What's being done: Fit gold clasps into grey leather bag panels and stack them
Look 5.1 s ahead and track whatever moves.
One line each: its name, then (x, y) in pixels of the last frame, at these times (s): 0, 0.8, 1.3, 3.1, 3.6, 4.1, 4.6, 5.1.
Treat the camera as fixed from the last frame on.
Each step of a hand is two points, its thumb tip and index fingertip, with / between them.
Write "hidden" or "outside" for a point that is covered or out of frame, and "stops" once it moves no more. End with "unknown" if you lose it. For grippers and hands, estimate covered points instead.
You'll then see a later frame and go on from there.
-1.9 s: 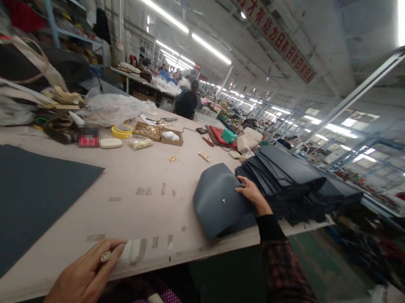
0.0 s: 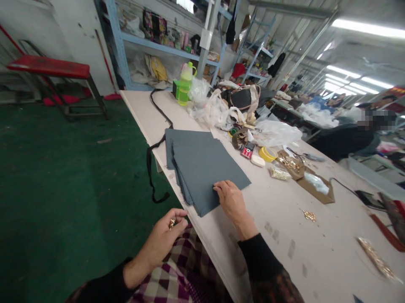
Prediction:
grey leather panel: (209, 173) (212, 234) (211, 234) hidden hidden hidden hidden (261, 261)
left hand: (187, 219)/(187, 215) (207, 238)/(204, 243) (205, 235)/(204, 233) unknown
right hand: (216, 188)/(214, 189) (221, 230)/(221, 231) (214, 229)/(213, 230) (311, 215)/(307, 215) (316, 219)/(309, 215) (324, 242)/(317, 240) (326, 241)/(321, 243) (254, 241)/(250, 242)

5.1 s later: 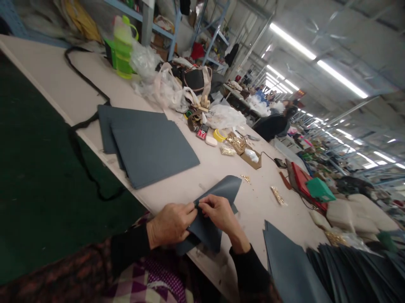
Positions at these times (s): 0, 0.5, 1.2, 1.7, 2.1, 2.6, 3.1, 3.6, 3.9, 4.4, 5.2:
grey leather panel: (210, 219) (208, 222) (207, 220) (232, 231) (288, 284) (304, 298) (296, 281) stops
handful of gold clasps: hidden hidden hidden hidden hidden (219, 247) (222, 234) (209, 219) (204, 220) (205, 219) (205, 216)
left hand: (187, 229)/(195, 217) (186, 227)/(195, 218) (184, 221)/(197, 216) (222, 255)/(229, 247) unknown
right hand: (202, 204)/(199, 206) (197, 206)/(194, 209) (196, 207)/(200, 209) (249, 220)/(257, 204) outside/(352, 286) (279, 261)/(277, 258) (267, 228)/(263, 225) (215, 224)/(209, 219) (210, 223)/(205, 218) (205, 222)/(201, 215) (213, 219)/(209, 214)

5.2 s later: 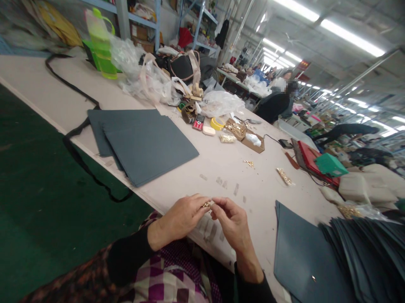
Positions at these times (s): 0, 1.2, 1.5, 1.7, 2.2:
grey leather panel: (151, 147) (151, 147) (152, 141) (154, 142) (194, 217)
handful of gold clasps: (206, 205) hidden hidden hidden (178, 243)

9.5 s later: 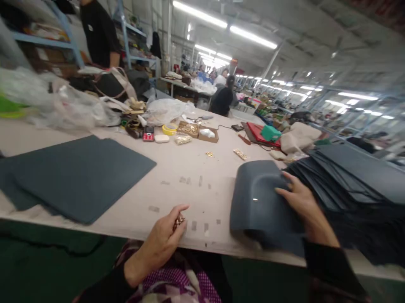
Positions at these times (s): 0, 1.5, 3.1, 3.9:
grey leather panel: (265, 202) hidden (256, 205) (256, 205)
grey leather panel: (85, 178) (87, 181) (176, 194) (182, 194)
handful of gold clasps: (179, 221) (57, 267) hidden hidden
left hand: (184, 222)/(188, 210) (74, 247)/(85, 246) (147, 217)/(164, 195) (152, 226)/(167, 200)
right hand: (275, 189)/(280, 175) (106, 200)/(106, 205) unknown

